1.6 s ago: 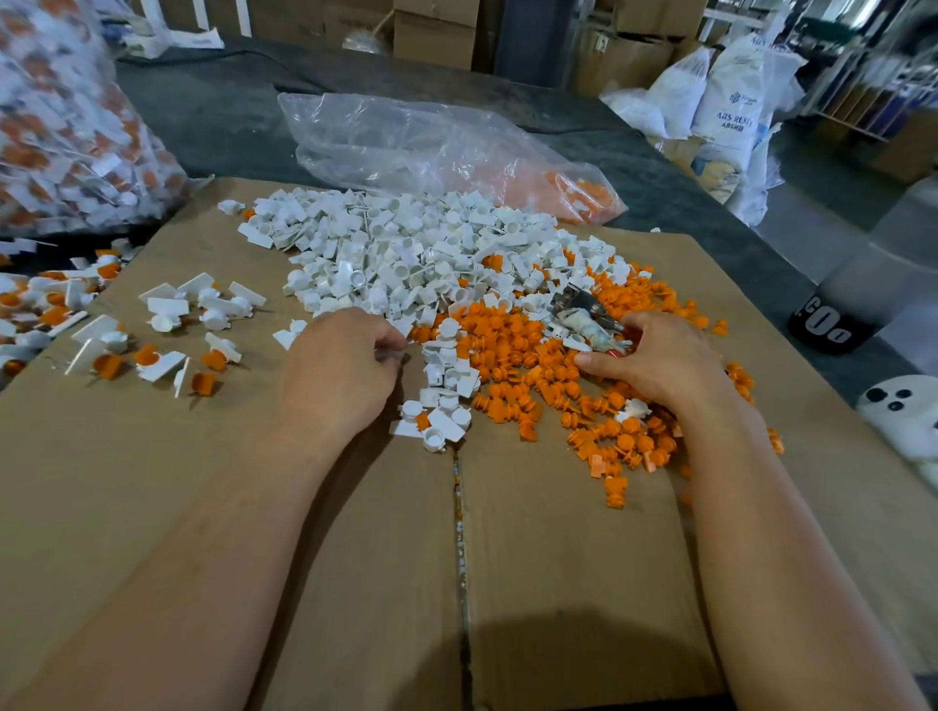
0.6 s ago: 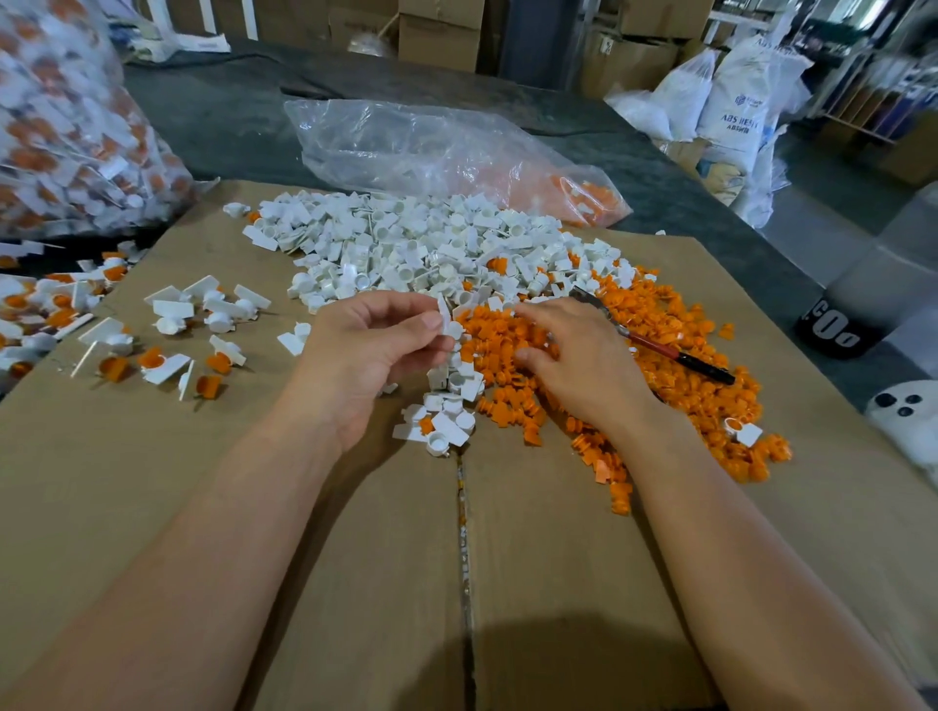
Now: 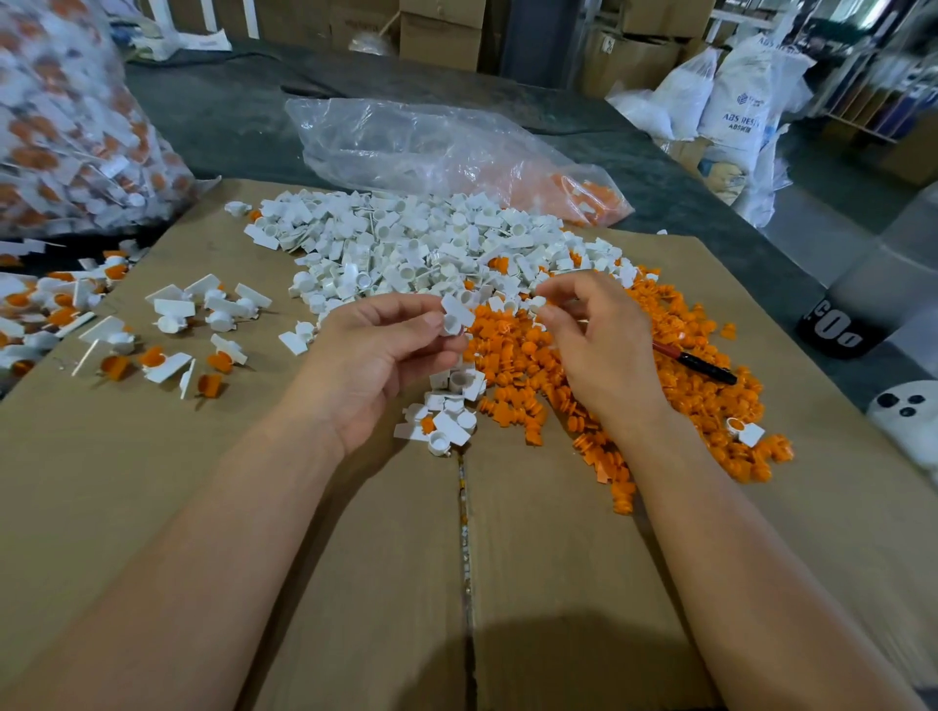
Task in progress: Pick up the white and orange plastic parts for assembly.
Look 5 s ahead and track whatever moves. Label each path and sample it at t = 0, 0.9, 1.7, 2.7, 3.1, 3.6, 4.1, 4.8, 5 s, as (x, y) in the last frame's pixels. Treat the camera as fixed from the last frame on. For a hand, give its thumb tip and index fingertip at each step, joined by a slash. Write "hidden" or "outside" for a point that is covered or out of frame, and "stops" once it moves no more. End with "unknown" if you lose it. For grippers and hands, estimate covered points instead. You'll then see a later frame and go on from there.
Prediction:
white plastic part: (456, 314) (459, 338) (462, 317) (464, 324) (460, 331) stops
left hand: (442, 322)/(450, 307) (476, 368)/(485, 315) (469, 328)/(473, 303) (466, 330)/(482, 314) (473, 343)/(478, 325) (469, 348)/(464, 343) (472, 349)/(467, 342) (466, 348)/(454, 343) (468, 350)/(459, 345)
right hand: (538, 300)/(531, 283) (473, 343)/(475, 331) (480, 339)/(484, 276) (474, 347)/(477, 293) (469, 355)/(473, 297) (461, 365)/(464, 312) (470, 359)/(468, 300) stops

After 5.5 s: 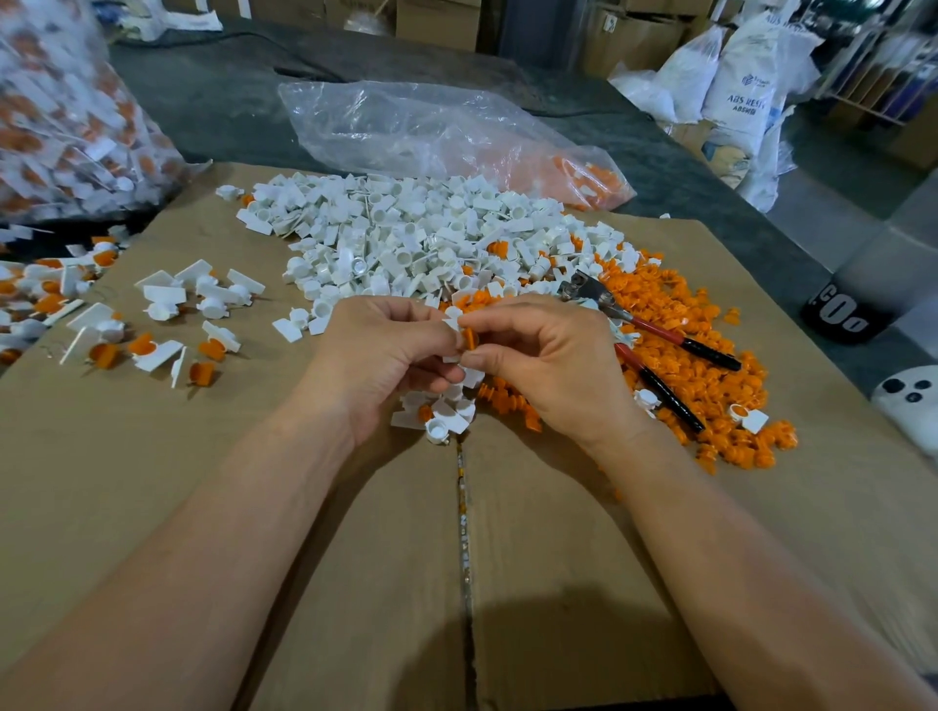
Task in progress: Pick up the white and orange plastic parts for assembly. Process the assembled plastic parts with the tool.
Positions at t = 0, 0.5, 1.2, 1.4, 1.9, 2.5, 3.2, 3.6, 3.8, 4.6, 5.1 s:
red-and-black-handled pliers: (630, 330) (630, 330) (624, 325) (622, 315) (583, 286) (526, 323) (522, 330) (516, 336) (514, 333) (607, 301) (606, 319)
white plastic part: (453, 320) (453, 324) (444, 314) (441, 311) (423, 289) (406, 273) (402, 278) (400, 284) (395, 283) (448, 323) (455, 333)
orange plastic cap: (469, 337) (472, 336) (460, 316) (456, 311) (441, 287) (424, 269) (419, 276) (415, 281) (408, 282) (460, 317) (468, 330)
left hand: (461, 348)/(458, 340) (465, 345)/(459, 341) (459, 327)/(446, 321) (456, 321)/(440, 317) (441, 296)/(430, 290) (424, 279)/(416, 274) (422, 283)/(414, 280) (417, 292)/(412, 290) (414, 289)/(409, 284) (442, 313)/(445, 315) (454, 317)/(461, 308)
right hand: (461, 347)/(459, 288) (461, 350)/(452, 305) (596, 367)/(642, 317) (617, 346)/(644, 316) (585, 315)/(572, 260) (524, 345)/(508, 289) (522, 353)/(507, 339) (518, 355)/(507, 348) (515, 355)/(509, 347) (564, 324)/(613, 273) (564, 342)/(613, 292)

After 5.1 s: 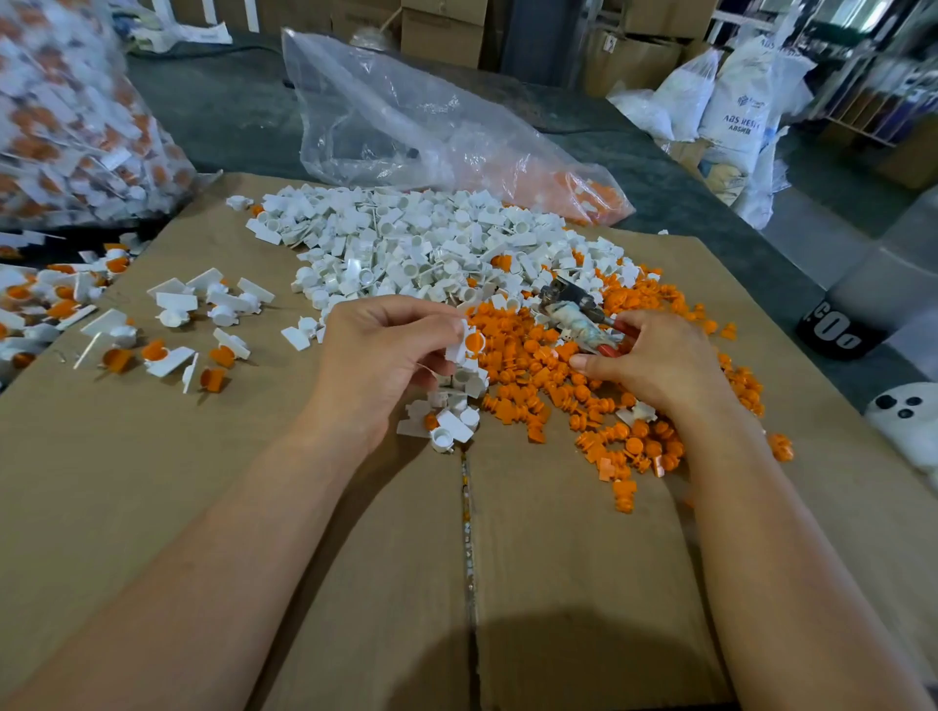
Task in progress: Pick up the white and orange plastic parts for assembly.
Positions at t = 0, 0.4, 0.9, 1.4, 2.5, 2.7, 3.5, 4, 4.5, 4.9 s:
white plastic part: (462, 344) (468, 348) (468, 349) (478, 366) (470, 362) (473, 377) (470, 362) (485, 345) (498, 348) (503, 352)
orange plastic cap: (475, 342) (483, 346) (461, 338) (473, 353) (475, 360) (472, 361) (474, 367) (494, 335) (501, 334) (505, 336)
left hand: (461, 328)/(469, 321) (469, 333)/(477, 323) (457, 337)/(487, 340) (475, 340)/(504, 359) (468, 342)/(484, 368) (468, 335)/(484, 356) (476, 316)/(468, 353) (479, 324)/(488, 331) (493, 335)/(488, 338) (497, 345)/(488, 340)
right hand: (565, 354)/(613, 306) (561, 356)/(612, 309) (560, 350)/(607, 306) (555, 303)/(555, 292) (456, 374)/(475, 367) (470, 366)/(465, 349) (473, 363)/(463, 343) (494, 338)/(491, 336) stops

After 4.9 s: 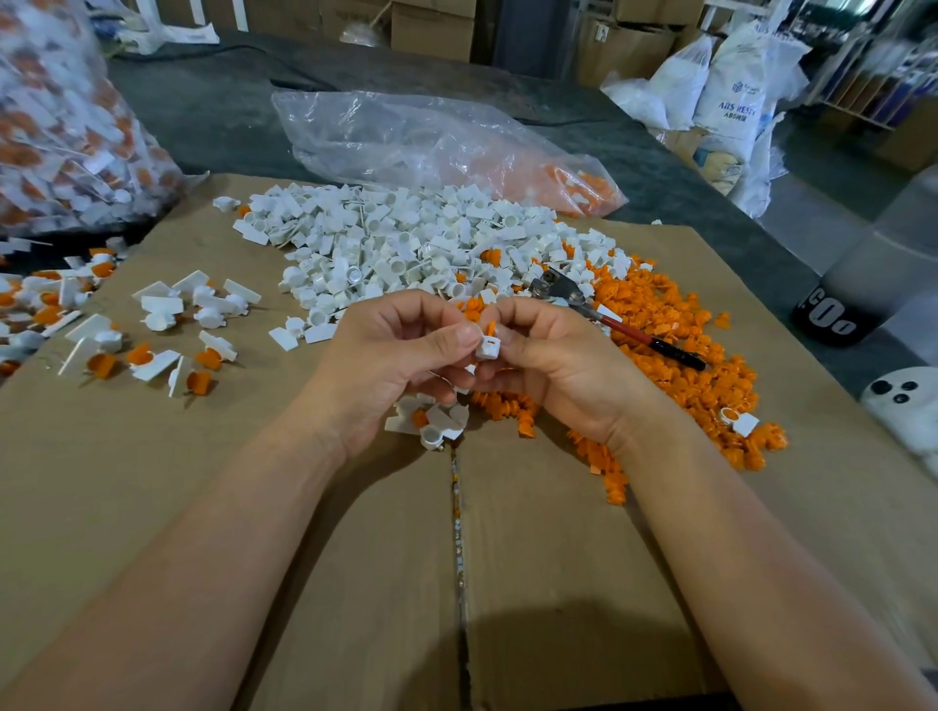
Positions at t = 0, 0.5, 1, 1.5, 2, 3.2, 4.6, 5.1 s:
white plastic part: (490, 347) (491, 348) (469, 337) (467, 324) (474, 328) (474, 334) (158, 304) (158, 304)
orange plastic cap: (491, 331) (491, 332) (479, 326) (483, 325) (488, 320) hidden (158, 289) (158, 289)
left hand: (481, 340)/(473, 336) (481, 343)/(472, 338) (453, 321)/(471, 330) (467, 343)/(478, 330) (486, 341)/(481, 306) (483, 347)/(468, 322) (447, 334)/(445, 303) (445, 327)/(441, 328)
right hand: (478, 335)/(474, 336) (480, 337)/(473, 337) (481, 337)/(478, 332) (473, 334)/(472, 280) (480, 328)/(475, 283) (490, 313)/(471, 279) (515, 309)/(503, 298) (498, 330)/(489, 307)

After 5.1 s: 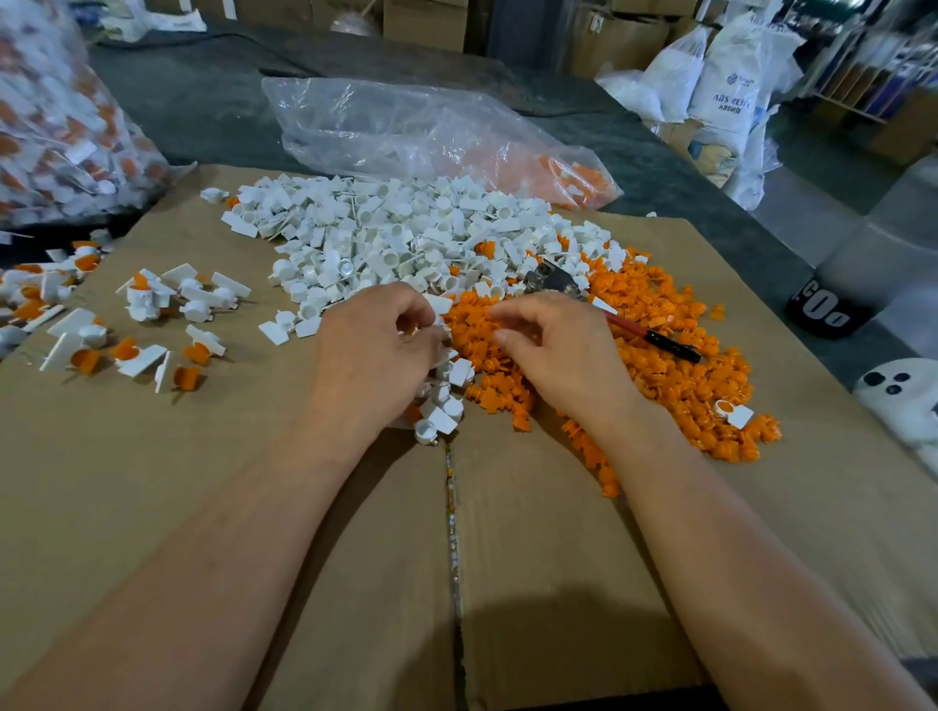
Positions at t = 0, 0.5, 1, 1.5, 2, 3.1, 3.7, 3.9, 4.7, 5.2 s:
white plastic part: (438, 308) (448, 322) (445, 323) (450, 324) (453, 338) (441, 312) (444, 320) stops
orange plastic cap: hidden hidden hidden (466, 324) (467, 344) (456, 327) (461, 333) stops
left hand: (439, 320)/(434, 321) (470, 341)/(464, 296) (469, 342)/(458, 298) (473, 343)/(467, 293) (480, 359)/(480, 319) (451, 331)/(449, 312) (456, 336)/(450, 329) (459, 336)/(452, 338) (462, 333)/(452, 337) (459, 342)/(452, 345)
right hand: (493, 323)/(483, 300) (480, 337)/(469, 320) (497, 309)/(486, 295) (467, 318)/(461, 300) (472, 328)/(462, 328) (448, 341)/(448, 304) (452, 347)/(455, 286) (455, 349)/(464, 284) (452, 353)/(461, 302) (454, 352)/(460, 288)

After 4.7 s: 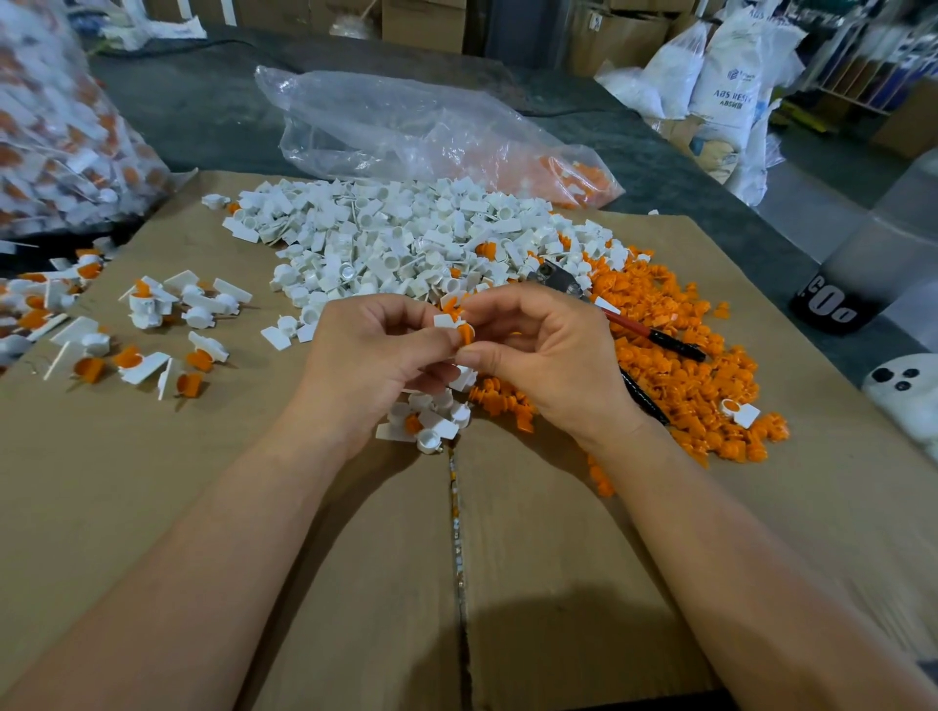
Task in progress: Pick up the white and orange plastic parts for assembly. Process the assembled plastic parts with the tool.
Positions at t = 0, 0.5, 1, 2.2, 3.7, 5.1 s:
red-and-black-handled pliers: (610, 318) (610, 318) (610, 318) (610, 318) (600, 321) (523, 320)
white plastic part: (444, 323) (445, 328) (441, 323) (447, 326) (436, 321) (394, 270)
orange plastic cap: (466, 334) (466, 339) (458, 326) (468, 336) (452, 321) (413, 265)
left hand: (463, 336)/(454, 340) (461, 345)/(454, 348) (454, 336)/(450, 342) (463, 345)/(456, 346) (451, 333)/(442, 331) (411, 275)/(405, 275)
right hand: (453, 357)/(462, 305) (456, 355)/(461, 291) (464, 355)/(452, 297) (461, 348)/(459, 292) (566, 357)/(612, 304) (487, 332)/(489, 301)

